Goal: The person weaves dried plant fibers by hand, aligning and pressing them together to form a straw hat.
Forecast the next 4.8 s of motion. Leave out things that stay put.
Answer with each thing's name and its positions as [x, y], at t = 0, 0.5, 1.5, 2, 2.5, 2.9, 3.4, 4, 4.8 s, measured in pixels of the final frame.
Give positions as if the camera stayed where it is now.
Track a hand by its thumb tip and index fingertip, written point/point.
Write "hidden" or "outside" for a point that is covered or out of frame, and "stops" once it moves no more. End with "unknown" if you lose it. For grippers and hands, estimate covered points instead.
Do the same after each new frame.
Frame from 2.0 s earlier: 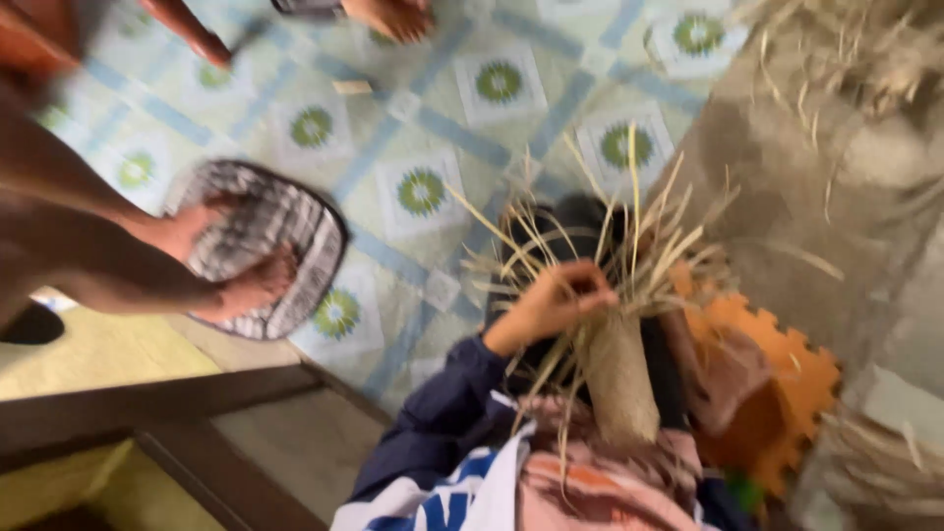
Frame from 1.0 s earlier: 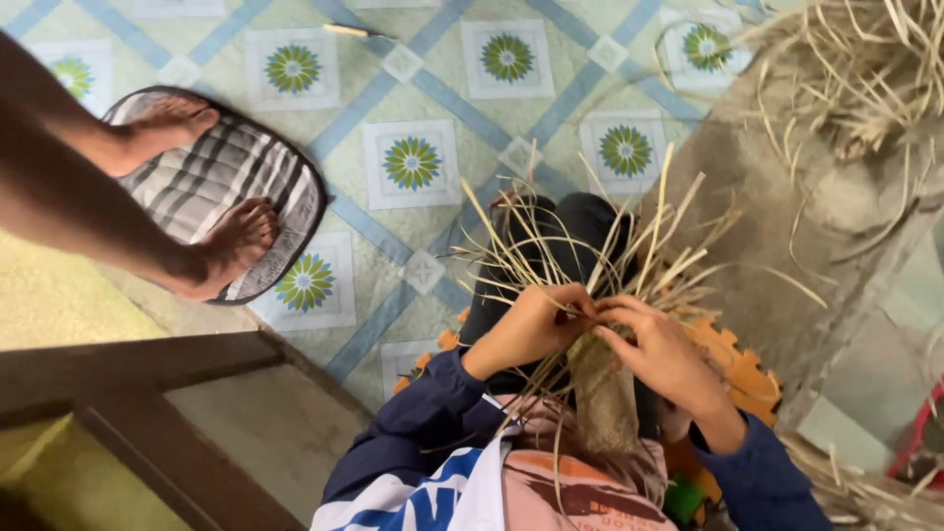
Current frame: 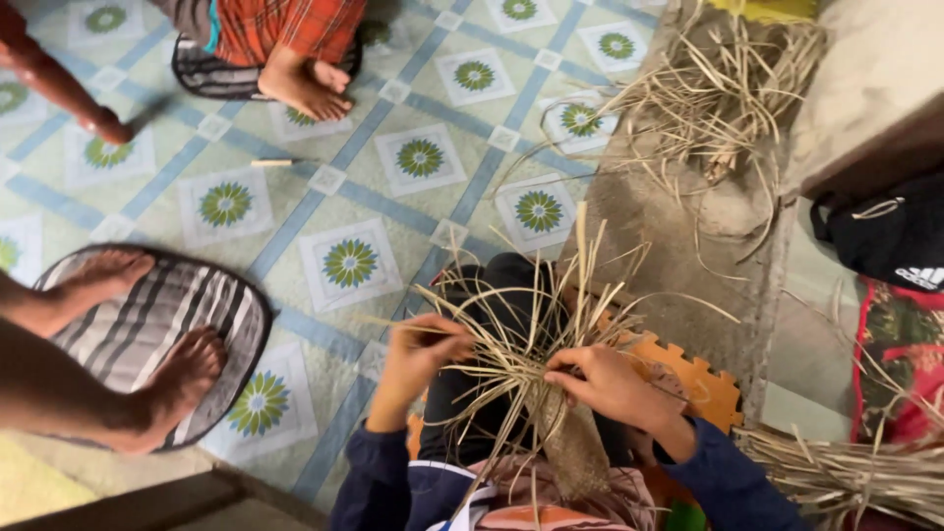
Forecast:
partly woven straw hat with loose fibers: [559, 409] [560, 414] [556, 399] [550, 398] [553, 350] [550, 397] [557, 391] [560, 394] [547, 402]
left hand: [466, 340]/[463, 333] [450, 361]/[453, 379] [533, 364]/[527, 362] [527, 388]/[525, 384] [532, 327]/[536, 323] [547, 367]/[549, 362] [557, 372]/[559, 359] [549, 372]/[560, 351] [543, 377]/[544, 344]
right hand: [549, 379]/[546, 378] [540, 386]/[543, 386] [478, 510]/[467, 437] [476, 466]/[478, 433] outside/[474, 520] [551, 370]/[564, 360] [571, 351]/[578, 348] [507, 332]/[497, 218] [554, 374]/[560, 366]

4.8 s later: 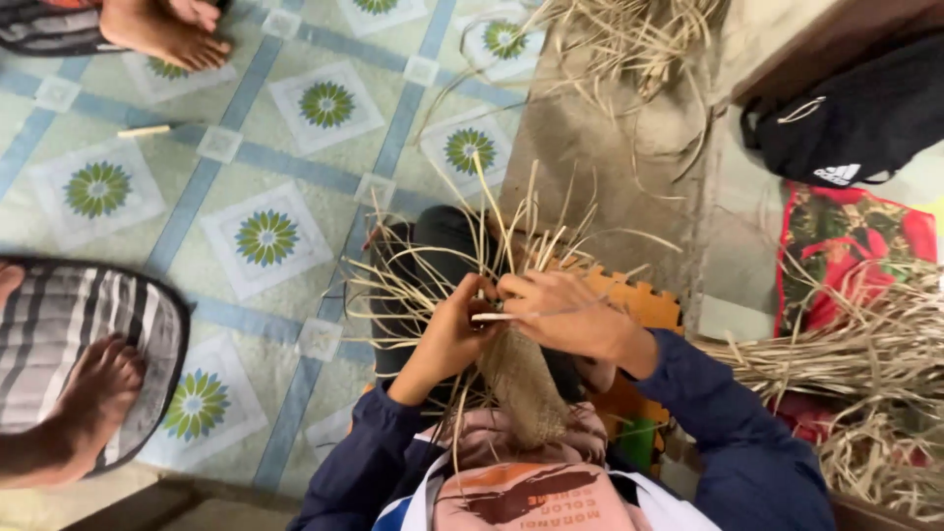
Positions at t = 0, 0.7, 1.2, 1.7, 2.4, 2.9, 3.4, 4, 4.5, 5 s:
partly woven straw hat with loose fibers: [510, 354] [507, 363] [513, 344] [500, 358] [521, 354] [517, 356] [504, 361] [517, 359] [519, 342] [516, 336]
left hand: [503, 330]/[499, 297] [509, 326]/[497, 300] [493, 317]/[482, 291] [500, 322]/[481, 288] [511, 321]/[506, 299] [505, 331]/[499, 297] [492, 316]/[482, 293] [516, 340]/[506, 314] [514, 348]/[515, 317] [509, 337]/[513, 310]
right hand: [513, 325]/[519, 316] [512, 340]/[515, 346] [492, 469]/[461, 437] [498, 364]/[511, 335] [523, 321]/[524, 314] [523, 320]/[523, 310] [506, 349]/[504, 333] [514, 387]/[530, 373] [491, 372]/[503, 356] [496, 337]/[499, 342]

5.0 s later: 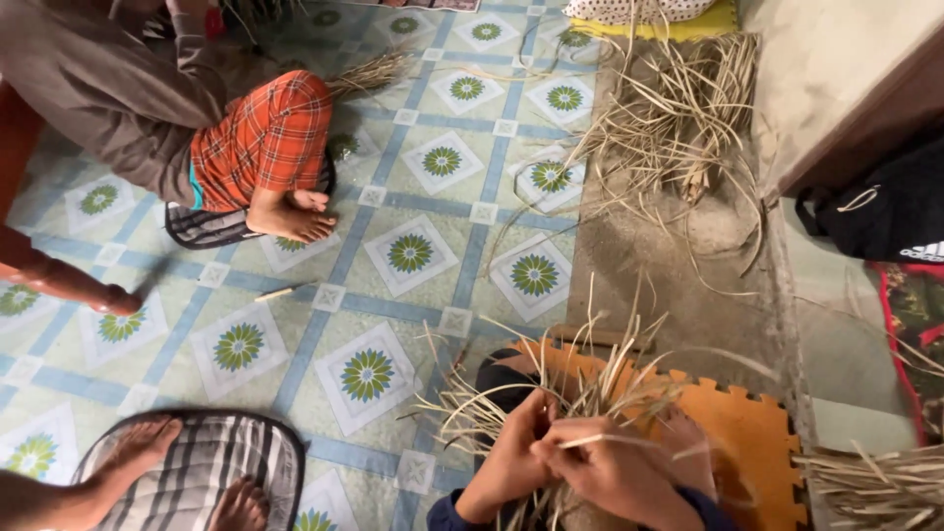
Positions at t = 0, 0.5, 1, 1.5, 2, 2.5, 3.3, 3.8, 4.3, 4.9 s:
partly woven straw hat with loose fibers: [568, 450] [555, 459] [569, 470] [548, 453] [560, 448] [554, 473] [564, 483] [564, 484] [571, 490] [567, 477]
left hand: [565, 451]/[564, 423] [542, 451]/[541, 431] [553, 446]/[536, 427] [462, 375]/[453, 370] [493, 438]/[482, 421] [538, 441]/[542, 429] [555, 448]/[556, 451] [557, 450]/[556, 454] [561, 464]/[561, 455] [559, 448]/[553, 438]
right hand: [545, 452]/[550, 458] [495, 512]/[483, 467] [823, 290]/[746, 236] outside/[515, 509] outside/[494, 507] [551, 467]/[554, 449] [601, 456]/[601, 438] [558, 487]/[559, 480] [570, 453]/[575, 449] [582, 445]/[580, 430]

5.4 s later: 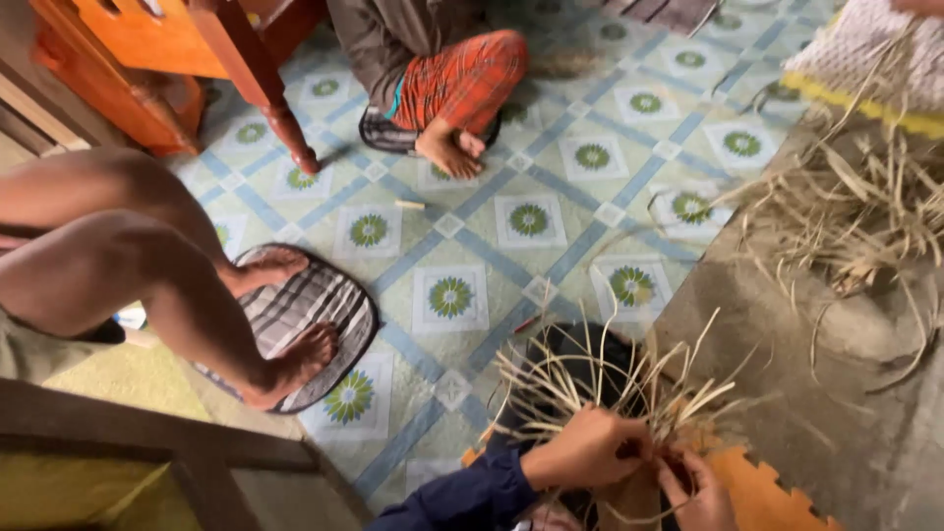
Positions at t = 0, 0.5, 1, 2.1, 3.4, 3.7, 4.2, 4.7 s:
partly woven straw hat with loose fibers: [634, 479] [642, 483] [643, 491] [640, 492] [634, 486] [635, 481] [642, 494] [646, 497]
left hand: [634, 461]/[643, 454] [639, 452]/[658, 442] [636, 463]/[644, 455] [626, 464]/[628, 455] [632, 456]/[634, 442] [627, 445]/[632, 423] [650, 465]/[655, 446] [643, 481]/[646, 454]

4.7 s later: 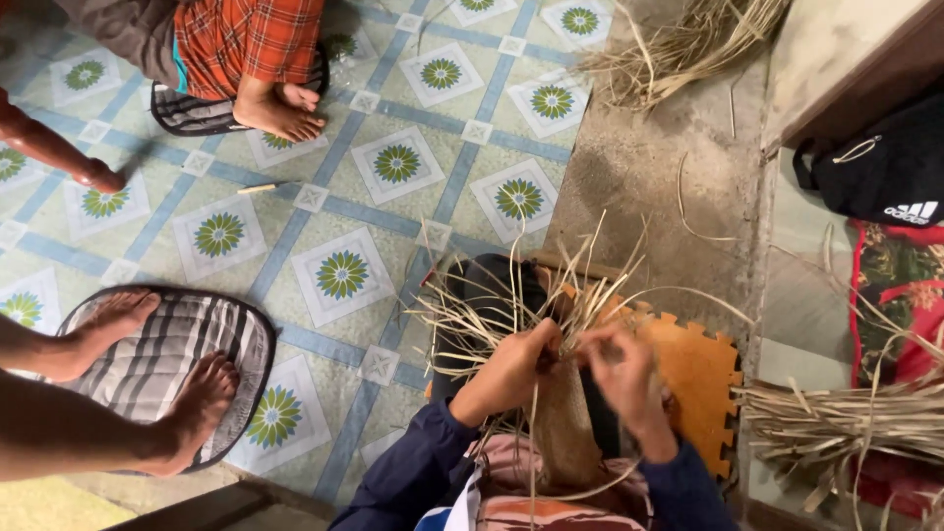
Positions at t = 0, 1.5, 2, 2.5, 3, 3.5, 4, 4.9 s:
partly woven straw hat with loose fibers: [562, 386] [546, 405] [550, 402] [554, 396] [551, 399] [566, 378] [539, 341] [542, 401]
left hand: [556, 373]/[551, 349] [541, 365]/[530, 349] [545, 379]/[540, 362] [548, 374]/[555, 359] [547, 381]/[557, 366] [543, 358]/[536, 352] [517, 306]/[517, 306] [534, 388]/[542, 381]
right hand: [593, 338]/[590, 336] [549, 381]/[547, 380] [561, 377]/[559, 364] [567, 373]/[571, 365] [550, 365]/[555, 352] [480, 422]/[491, 394] [452, 515]/[439, 476] [606, 411]/[605, 388]

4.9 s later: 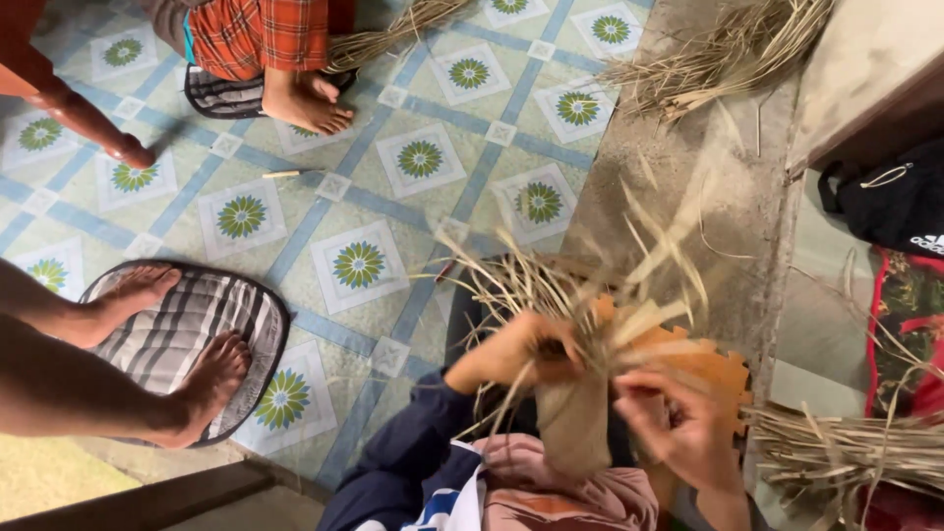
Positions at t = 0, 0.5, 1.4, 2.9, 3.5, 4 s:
left hand: [565, 374]/[573, 366] [576, 379]/[582, 372] [582, 358]/[583, 353] [566, 361]/[571, 355] [559, 371]/[563, 359] [546, 372]/[567, 368]
right hand: [635, 404]/[635, 380] [606, 373]/[613, 364] [597, 366]/[603, 357] [578, 373]/[584, 361] [579, 389]/[578, 378] [579, 387]/[581, 372]

